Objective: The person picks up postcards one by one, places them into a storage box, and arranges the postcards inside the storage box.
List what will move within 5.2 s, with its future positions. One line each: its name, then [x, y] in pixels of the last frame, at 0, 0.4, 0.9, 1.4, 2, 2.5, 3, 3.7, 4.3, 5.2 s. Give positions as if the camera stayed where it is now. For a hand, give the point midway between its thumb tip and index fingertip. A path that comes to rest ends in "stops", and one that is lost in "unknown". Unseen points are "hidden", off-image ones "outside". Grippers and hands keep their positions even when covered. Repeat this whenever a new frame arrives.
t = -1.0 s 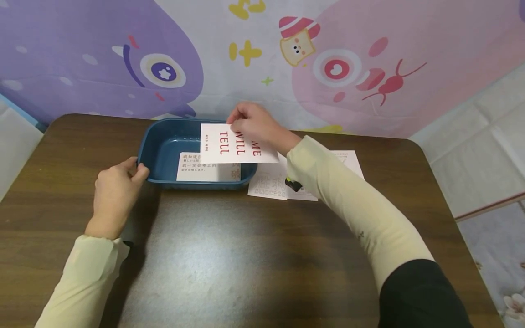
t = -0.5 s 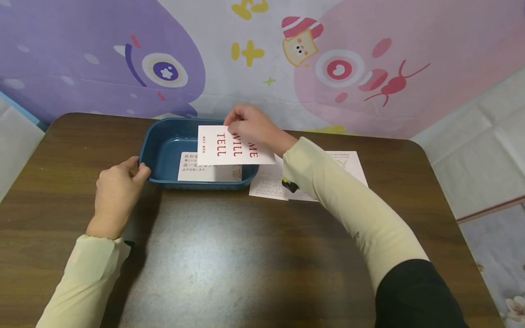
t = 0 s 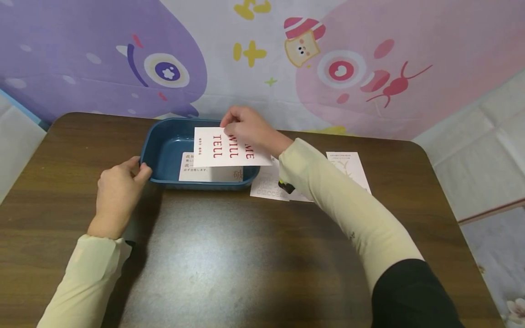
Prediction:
white postcard with red TIME WILL TELL lettering: [232, 147] [228, 147] [225, 149] [222, 148] [219, 148] [218, 151] [216, 153] [215, 157] [213, 162] [212, 166]
right hand: [223, 130] [220, 130] [217, 131] [215, 130] [212, 131] [212, 134] [211, 136] [210, 140] [209, 145] [208, 151]

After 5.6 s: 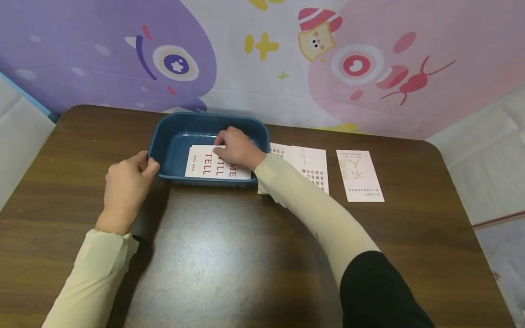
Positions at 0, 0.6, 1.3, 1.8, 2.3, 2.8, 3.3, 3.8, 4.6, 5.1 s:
right hand: [215, 149] [217, 145] [234, 133] [267, 128] [305, 138] [338, 146] [360, 160] [364, 169] [362, 173] [367, 167]

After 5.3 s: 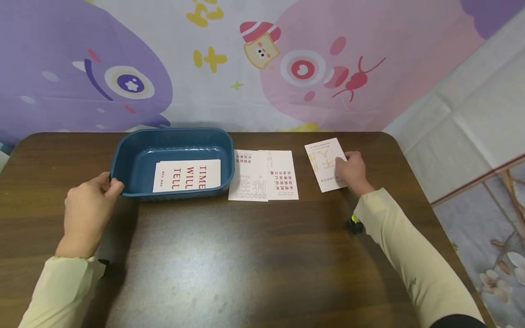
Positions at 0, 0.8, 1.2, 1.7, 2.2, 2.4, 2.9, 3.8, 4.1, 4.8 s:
white postcard with large gold Chinese characters: [329, 165] [331, 158] [327, 158] [316, 153] [300, 150] [295, 149] [286, 149] [265, 144] [259, 144] [241, 142]
right hand: [337, 157] [329, 144] [317, 143] [305, 138] [290, 135] [285, 135] [277, 135] [259, 131] [253, 131] [238, 129]

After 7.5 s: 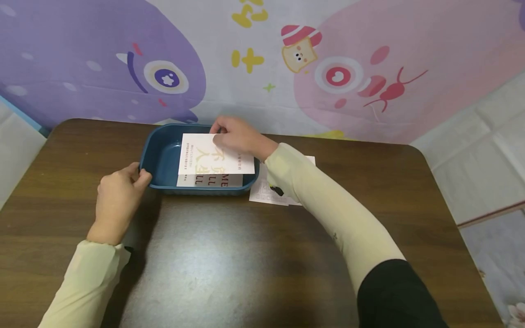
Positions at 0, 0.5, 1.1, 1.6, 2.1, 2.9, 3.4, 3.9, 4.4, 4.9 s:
white postcard with large gold Chinese characters: [217, 154] [212, 158] [210, 165] [210, 170] stops
right hand: [213, 138] [209, 142] [208, 149] [209, 154] [206, 158] [206, 160] [211, 154] [225, 147] [250, 144] [276, 151]

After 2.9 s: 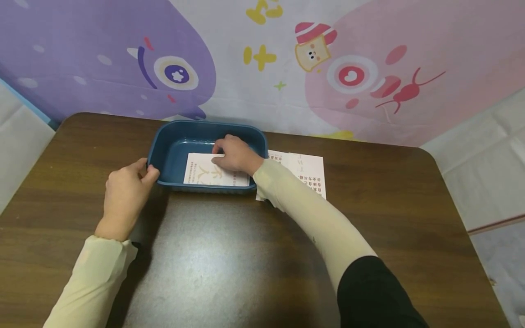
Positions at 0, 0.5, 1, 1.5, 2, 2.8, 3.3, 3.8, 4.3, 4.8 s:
white postcard with red Chinese text and pale gold English letters: [309, 173] [309, 173] [309, 173] [309, 173] [309, 173] [309, 173] [324, 185] [329, 187] [326, 184] [334, 183]
right hand: [214, 158] [218, 152] [233, 145] [258, 143] [285, 150] [312, 164] [317, 171] [316, 178] [315, 174] [323, 167]

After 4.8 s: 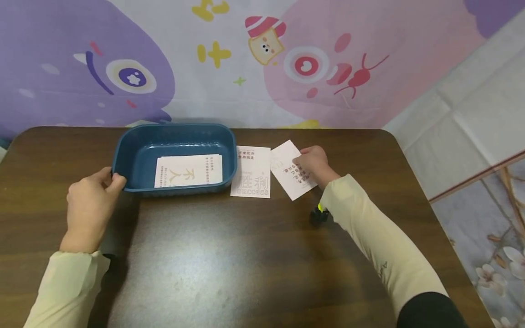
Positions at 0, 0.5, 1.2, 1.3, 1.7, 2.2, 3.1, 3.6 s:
white postcard with red Chinese text and pale gold English letters: [292, 169] [307, 163] [305, 149] [301, 146] [285, 142] [264, 138] [236, 135] [222, 134]
right hand: [294, 158] [308, 147] [289, 132] [285, 131] [270, 127] [253, 123] [228, 120] [216, 120]

